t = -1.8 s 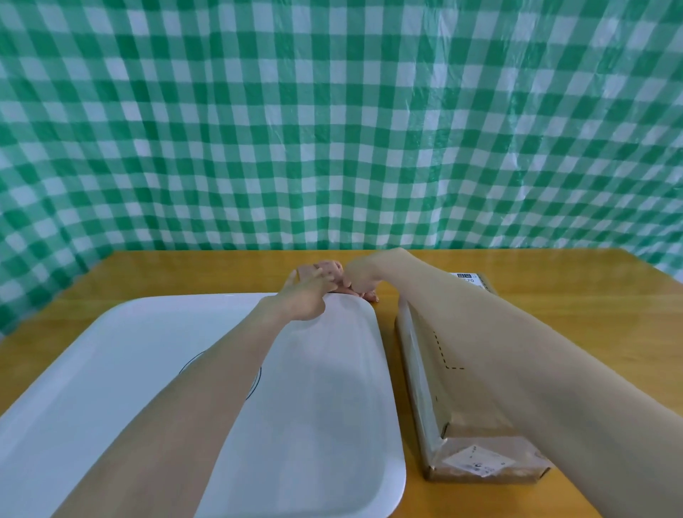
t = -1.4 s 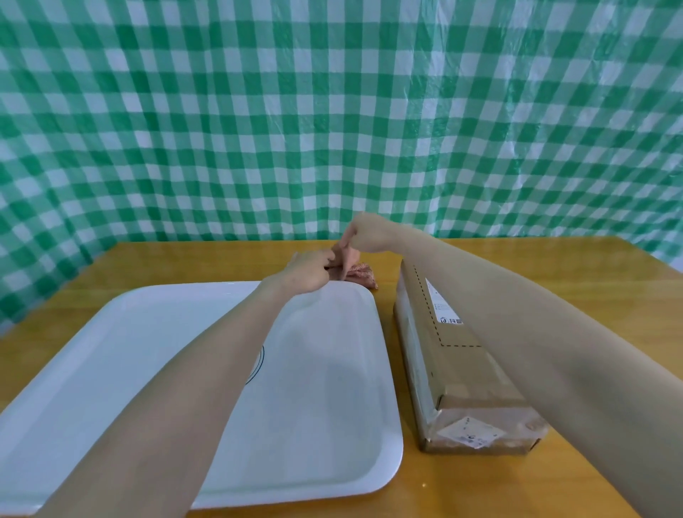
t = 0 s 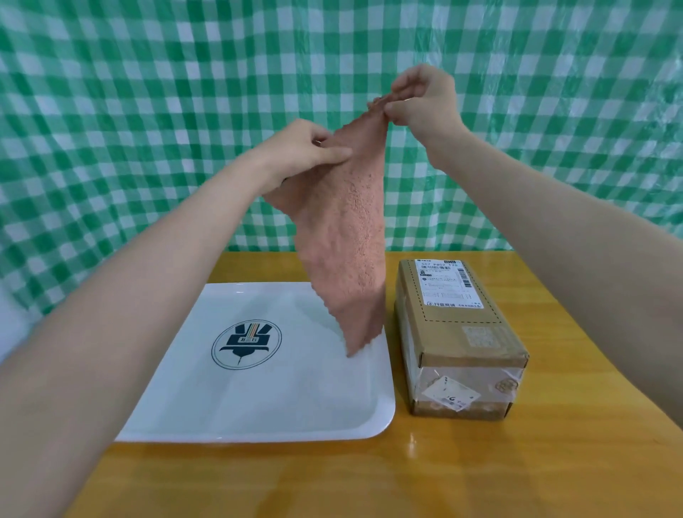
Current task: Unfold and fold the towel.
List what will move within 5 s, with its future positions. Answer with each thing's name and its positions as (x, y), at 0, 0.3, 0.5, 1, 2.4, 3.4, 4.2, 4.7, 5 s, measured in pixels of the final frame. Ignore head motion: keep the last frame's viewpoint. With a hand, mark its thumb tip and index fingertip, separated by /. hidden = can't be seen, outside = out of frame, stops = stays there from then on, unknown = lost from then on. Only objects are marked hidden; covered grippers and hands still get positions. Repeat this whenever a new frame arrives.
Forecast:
pinkish-brown towel: (344, 219) (345, 223) (351, 224) (371, 220) (335, 248) (304, 213) (272, 226) (281, 223) (284, 228)
left hand: (356, 151)/(350, 158) (333, 188)/(330, 172) (315, 204)/(310, 193) (354, 262)/(359, 273) (292, 215)/(304, 216) (283, 141)/(294, 144) (250, 142)/(260, 153) stops
right hand: (393, 116)/(395, 91) (391, 121)/(375, 117) (392, 115)/(374, 111) (397, 110)/(382, 95) (408, 142)/(402, 131) (337, 250)/(326, 265) (331, 262)/(328, 261) (327, 241)/(320, 267) (327, 246)/(322, 257)

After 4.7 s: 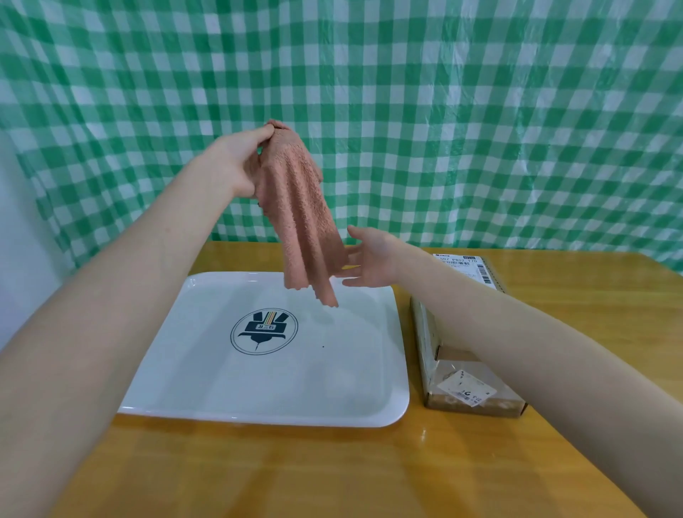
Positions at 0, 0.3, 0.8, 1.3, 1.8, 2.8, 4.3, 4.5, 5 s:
pinkish-brown towel: (301, 214) (303, 219) (305, 216) (301, 214) (332, 236) (336, 245) (341, 234) stops
left hand: (280, 128)/(289, 139) (277, 130)/(286, 142) (280, 129)/(287, 141) (271, 132)/(281, 143) (271, 182)/(258, 180) (281, 208)/(284, 168) (284, 195)/(280, 187) (282, 199)/(276, 191) (282, 200)/(271, 198)
right hand: (346, 232)/(337, 258) (346, 237)/(341, 249) (368, 229)/(363, 223) (354, 244)/(361, 207) (395, 185)/(404, 165) (408, 215)/(382, 175) (410, 192)/(399, 179) (409, 187)/(399, 173) (416, 175)/(400, 172)

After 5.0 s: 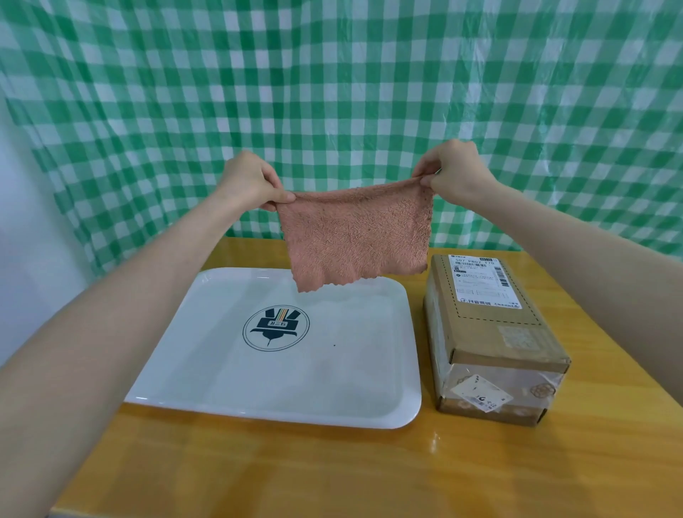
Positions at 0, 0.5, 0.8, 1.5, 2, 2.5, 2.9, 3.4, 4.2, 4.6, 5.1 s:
pinkish-brown towel: (357, 235) (359, 232) (356, 241) (354, 257) (376, 232) (356, 218) (355, 254) (340, 258) (353, 240) (365, 238) (354, 225)
left hand: (297, 198)/(286, 195) (292, 203)/(300, 196) (291, 203)/(295, 205) (359, 198)/(356, 211) (342, 203)/(342, 194) (339, 179)/(348, 176) (364, 195)/(357, 199) (356, 194)/(351, 206) (341, 204)/(349, 229) (353, 222)/(363, 212) (339, 208)/(352, 208)
right hand: (433, 174)/(417, 171) (422, 180)/(419, 183) (419, 192)/(418, 196) (356, 198)/(356, 209) (387, 194)/(372, 185) (394, 181)/(388, 181) (366, 183)/(372, 197) (383, 226)/(381, 233) (377, 187)/(377, 195) (392, 186)/(381, 200) (384, 197)/(365, 217)

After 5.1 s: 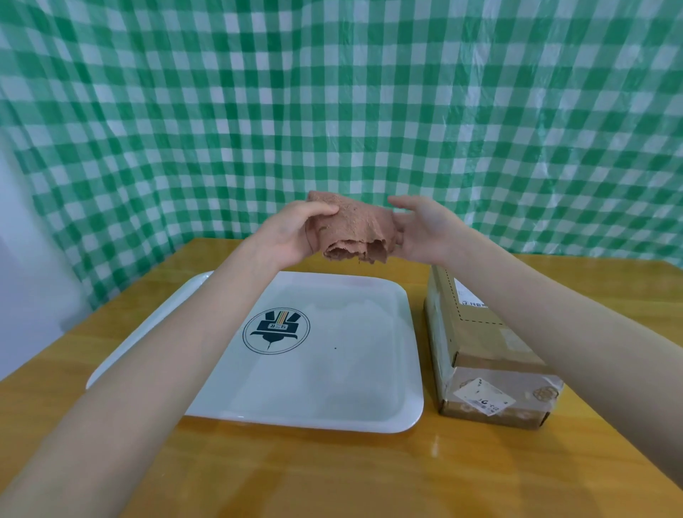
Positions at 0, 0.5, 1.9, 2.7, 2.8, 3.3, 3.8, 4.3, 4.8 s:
pinkish-brown towel: (355, 228) (357, 242) (362, 254) (360, 271) (356, 272) (351, 277) (383, 259) (361, 249) (373, 271)
left hand: (340, 211)/(353, 210) (334, 222)/(326, 199) (341, 243)/(339, 238) (361, 254)/(360, 256) (360, 246)/(359, 251) (355, 274)/(346, 261) (382, 261)/(378, 242) (340, 248)/(340, 246) (362, 287)/(361, 262)
right hand: (385, 200)/(366, 220) (378, 237)/(376, 212) (382, 237)/(380, 236) (352, 223)/(357, 252) (352, 239)/(354, 262) (363, 254)/(364, 265) (381, 243)/(379, 247) (378, 240)/(373, 235) (383, 259)/(376, 247)

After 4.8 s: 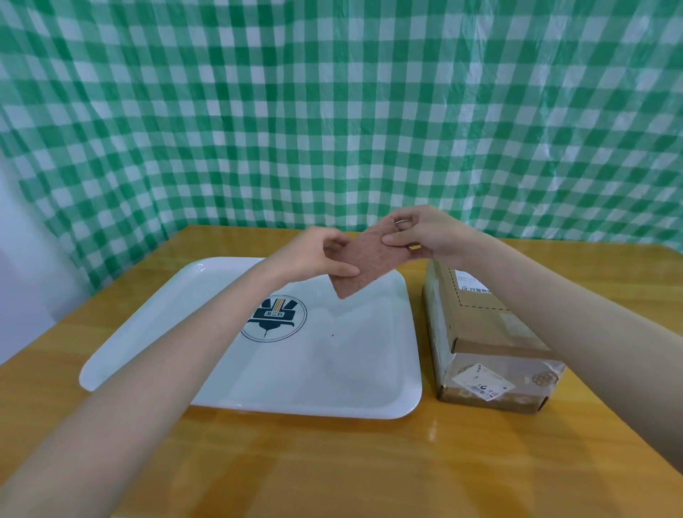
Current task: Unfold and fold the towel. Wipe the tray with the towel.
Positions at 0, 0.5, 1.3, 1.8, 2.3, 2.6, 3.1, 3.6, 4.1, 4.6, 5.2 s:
pinkish-brown towel: (370, 256) (358, 266) (356, 302) (347, 306) (348, 304) (349, 304) (375, 290) (377, 292) (376, 289) (366, 287) (286, 274)
left hand: (360, 273)/(359, 247) (350, 258)/(354, 251) (356, 311)/(356, 301) (361, 307)/(349, 311) (345, 307)/(355, 311) (358, 311)/(362, 281) (381, 293)/(377, 270) (379, 305)/(391, 282) (384, 298)/(386, 273) (369, 295)/(367, 302) (292, 277)/(302, 270)
right hand: (381, 244)/(374, 232) (387, 267)/(391, 263) (417, 284)/(426, 237) (435, 280)/(436, 253) (374, 310)/(385, 279) (384, 314)/(398, 297) (395, 314)/(391, 305) (392, 295)/(393, 302) (389, 295)/(394, 302) (395, 316)/(400, 285) (384, 315)/(389, 285)

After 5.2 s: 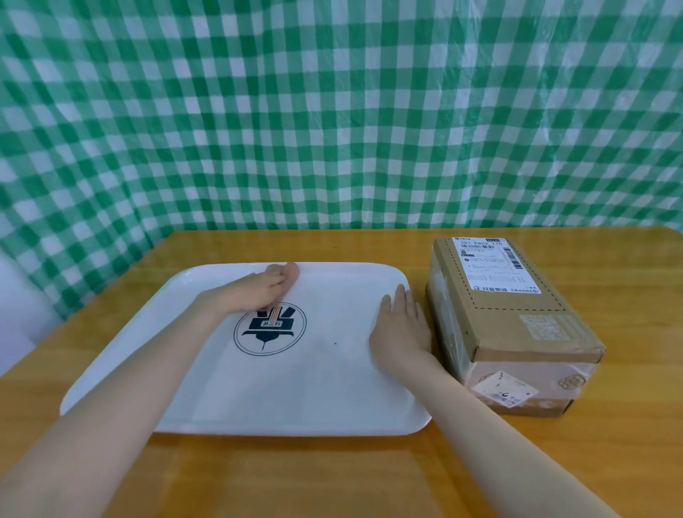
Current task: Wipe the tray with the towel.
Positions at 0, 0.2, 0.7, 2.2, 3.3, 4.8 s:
pinkish-brown towel: (281, 280) (279, 281) (210, 280) (277, 296) (374, 323) (369, 336)
left hand: (287, 283)/(297, 274) (267, 293)/(294, 265) (186, 296)/(213, 272) (277, 314)/(290, 279) (379, 301)/(382, 305) (371, 356)/(371, 356)
right hand: (388, 318)/(391, 286) (375, 305)/(385, 280) (362, 303)/(387, 282) (396, 289)/(401, 283) (417, 286)/(404, 297) (399, 275)/(392, 291)

